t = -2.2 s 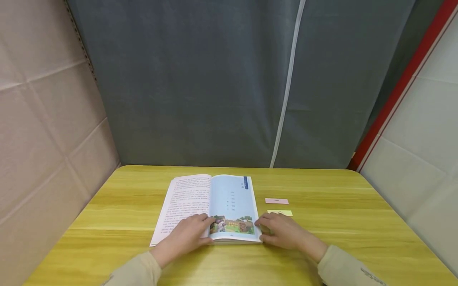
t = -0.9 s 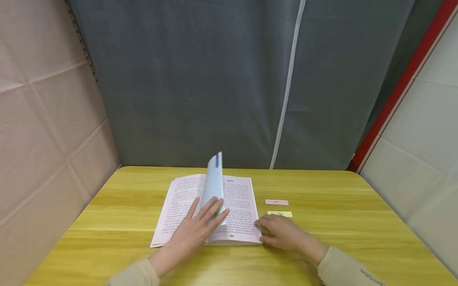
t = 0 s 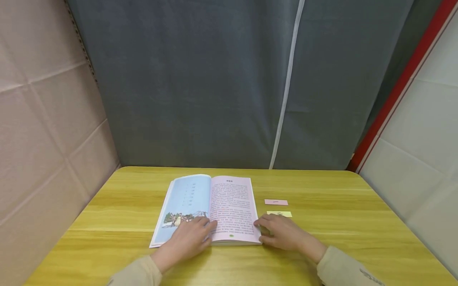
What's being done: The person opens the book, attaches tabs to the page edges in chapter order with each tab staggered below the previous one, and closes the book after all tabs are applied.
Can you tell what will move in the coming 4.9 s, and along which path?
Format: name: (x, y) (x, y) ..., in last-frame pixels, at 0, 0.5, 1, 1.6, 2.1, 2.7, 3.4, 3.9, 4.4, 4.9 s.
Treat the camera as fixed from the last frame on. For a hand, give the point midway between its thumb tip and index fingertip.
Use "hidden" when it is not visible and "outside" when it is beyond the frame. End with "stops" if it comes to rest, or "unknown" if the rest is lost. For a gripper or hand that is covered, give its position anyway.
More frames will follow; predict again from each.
left hand: (213, 233) (215, 236) (213, 232) (213, 228) (207, 220) (210, 232) (214, 236) (213, 231) (212, 221) (208, 219)

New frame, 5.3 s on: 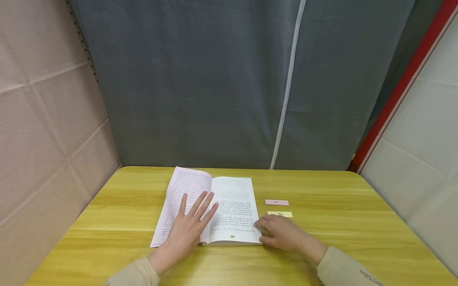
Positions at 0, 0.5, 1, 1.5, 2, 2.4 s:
left hand: (206, 219) (206, 233) (208, 234) (206, 234) stops
right hand: (257, 234) (257, 234) (258, 233) (246, 215) (226, 198) (210, 194)

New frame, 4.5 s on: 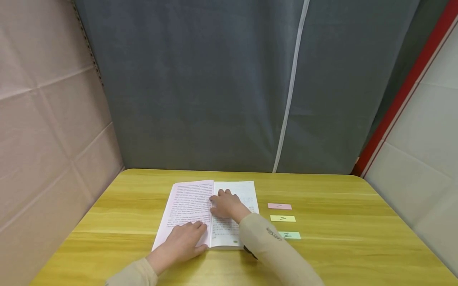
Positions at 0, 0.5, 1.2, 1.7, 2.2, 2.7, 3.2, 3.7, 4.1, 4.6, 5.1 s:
left hand: (205, 241) (205, 241) (205, 242) (205, 242) (205, 242) (203, 243) (196, 247) stops
right hand: (209, 206) (209, 210) (207, 215) (208, 217) (208, 218) (208, 219) (209, 224) (208, 228) (208, 232) (208, 236) (210, 245)

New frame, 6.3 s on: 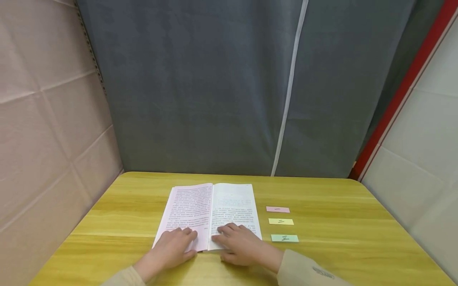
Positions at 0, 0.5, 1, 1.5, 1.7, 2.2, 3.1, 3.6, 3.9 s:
left hand: (195, 249) (196, 245) (209, 241) (221, 238) (226, 235) (242, 227) (256, 212) (261, 208) (262, 209)
right hand: (215, 250) (226, 253) (241, 250) (256, 244) (262, 240) (269, 226) (277, 210) (280, 206) (279, 206)

